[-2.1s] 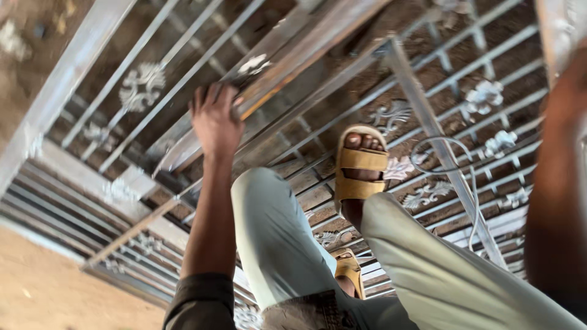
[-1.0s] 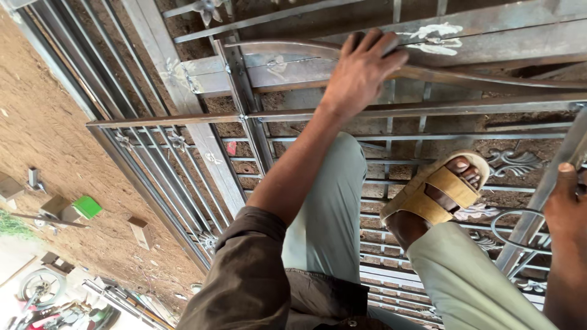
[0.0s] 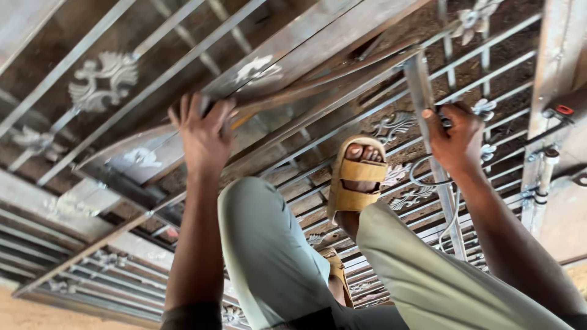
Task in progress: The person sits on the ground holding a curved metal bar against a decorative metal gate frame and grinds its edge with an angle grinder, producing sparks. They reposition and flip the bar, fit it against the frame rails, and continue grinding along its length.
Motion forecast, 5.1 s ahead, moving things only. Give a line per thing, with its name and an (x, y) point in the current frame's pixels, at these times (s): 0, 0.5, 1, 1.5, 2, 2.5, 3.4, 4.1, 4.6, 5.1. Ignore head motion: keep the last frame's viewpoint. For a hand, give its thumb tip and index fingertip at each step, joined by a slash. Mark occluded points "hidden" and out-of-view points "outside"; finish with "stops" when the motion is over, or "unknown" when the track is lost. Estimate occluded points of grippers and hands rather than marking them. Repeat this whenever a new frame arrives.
left hand: (225, 118)/(232, 102) (217, 127)/(227, 113) (223, 117)/(226, 112) (221, 117)/(227, 109) (224, 115)/(229, 110) (227, 119)/(231, 109) (225, 120)/(230, 108) stops
right hand: (428, 110)/(435, 123) (423, 113)/(427, 120) (422, 113)/(426, 112) (424, 111)/(427, 120) (427, 113)/(429, 117) (433, 114)/(437, 111) (364, 105)/(370, 107) (364, 91)/(370, 98) (362, 96)/(369, 103) (364, 92)/(368, 99)

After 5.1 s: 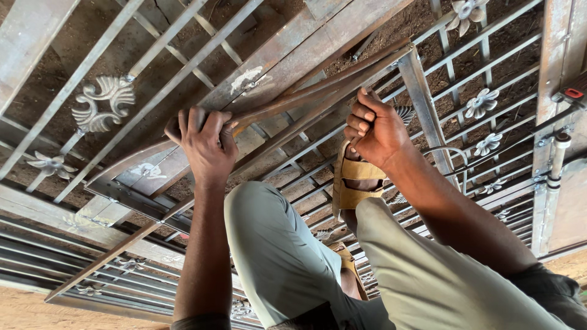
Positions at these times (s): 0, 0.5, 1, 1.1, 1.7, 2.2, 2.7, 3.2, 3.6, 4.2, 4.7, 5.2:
curved metal bar: (246, 118) (245, 119) (246, 116) (248, 115) (249, 115) (247, 113) (247, 112) (247, 111) (248, 111) (252, 107) (242, 87) (236, 77)
left hand: (223, 131)/(227, 118) (225, 133)/(228, 118) (227, 129)/(229, 114) (238, 121)/(236, 108) (318, 87)/(326, 80) (321, 85)/(319, 69) (330, 78)/(321, 65) (334, 79)/(319, 65) (333, 82)/(318, 64) (333, 77)/(317, 60) (316, 37)/(309, 30) (309, 25)/(297, 9)
right hand: (360, 90)/(365, 97) (361, 93)/(367, 100) (361, 94)/(370, 104) (362, 94)/(370, 104) (361, 95)/(377, 114) (360, 101)/(369, 110) (360, 109)/(367, 110) (358, 110)/(362, 103) (362, 113)/(362, 107) (363, 120)/(358, 104) (355, 115)/(362, 109) (350, 105)/(342, 90)

